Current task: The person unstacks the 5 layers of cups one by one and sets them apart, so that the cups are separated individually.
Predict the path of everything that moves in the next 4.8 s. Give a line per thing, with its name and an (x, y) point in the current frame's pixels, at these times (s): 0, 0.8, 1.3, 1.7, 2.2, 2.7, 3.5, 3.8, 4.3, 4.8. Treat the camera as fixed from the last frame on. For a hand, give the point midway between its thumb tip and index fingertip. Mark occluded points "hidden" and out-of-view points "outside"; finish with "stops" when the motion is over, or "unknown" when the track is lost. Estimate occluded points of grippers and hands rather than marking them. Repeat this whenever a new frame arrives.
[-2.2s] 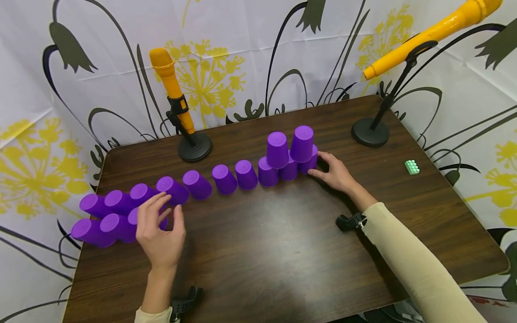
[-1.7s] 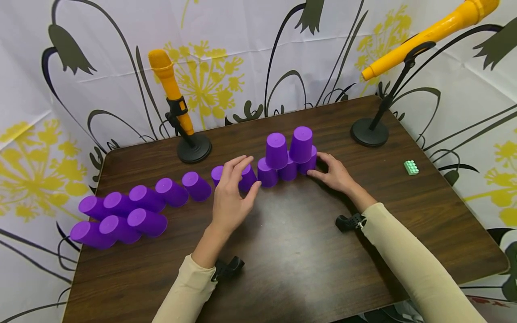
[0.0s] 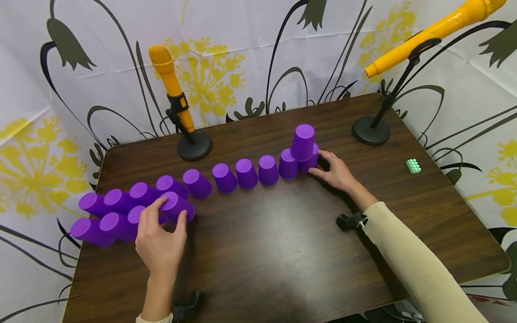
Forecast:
purple plastic cup: (303, 143) (303, 143) (303, 143) (303, 143) (303, 143) (303, 143) (300, 149) (262, 174) (198, 206) (198, 205)
left hand: (169, 203) (163, 210) (160, 210) (162, 201) (216, 181) (290, 156) (292, 148) (253, 172) (189, 202) (187, 201)

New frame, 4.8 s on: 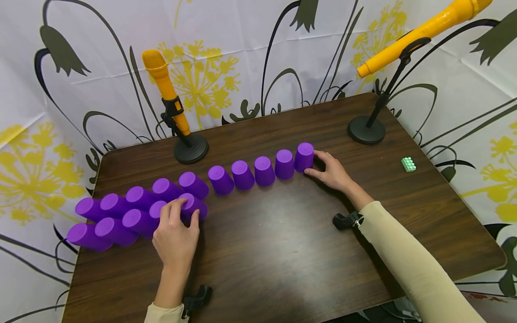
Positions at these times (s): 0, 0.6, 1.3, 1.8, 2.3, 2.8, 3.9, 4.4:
purple plastic cup: (221, 180) (221, 180) (226, 178) (225, 178) (213, 183) (117, 241) (88, 262) (76, 263)
left hand: (183, 204) (189, 193) (216, 172) (213, 173) (202, 181) (101, 237) (66, 259) (123, 226)

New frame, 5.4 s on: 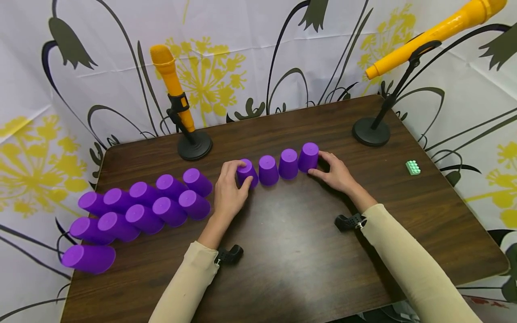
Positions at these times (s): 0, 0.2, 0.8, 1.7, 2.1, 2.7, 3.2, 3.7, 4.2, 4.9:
purple plastic cup: (248, 173) (248, 174) (181, 222) (120, 253) stops
purple plastic cup: (268, 170) (268, 170) (268, 170) (268, 170) (268, 170) (268, 170) (268, 170) (269, 170) (267, 176) (169, 238)
left hand: (239, 171) (238, 172) (167, 222) (104, 249) (102, 249) (209, 212) (257, 181) (262, 168) (259, 173) (160, 236)

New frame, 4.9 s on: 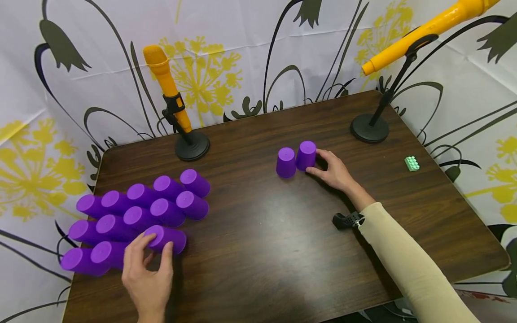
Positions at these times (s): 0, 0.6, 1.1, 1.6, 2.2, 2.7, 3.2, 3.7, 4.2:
purple plastic cup: (166, 240) (147, 243) (147, 244) (142, 243) stops
purple plastic cup: (286, 162) (286, 162) (286, 162) (286, 162) (286, 162) (287, 162) (286, 165) (257, 196) (187, 231)
left hand: (158, 237) (135, 241) (129, 242) (178, 218) (263, 182) (278, 164) (278, 162) (248, 193) (178, 229)

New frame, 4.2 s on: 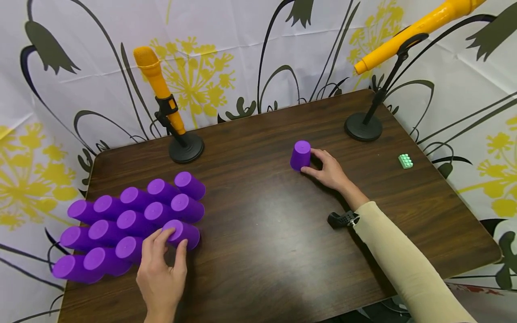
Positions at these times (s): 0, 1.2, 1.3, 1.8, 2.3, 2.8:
purple plastic cup: (183, 234) (167, 241) stops
purple plastic cup: (301, 155) (300, 155) (300, 156) (263, 178) (210, 223) (190, 233)
left hand: (173, 233) (155, 240) stops

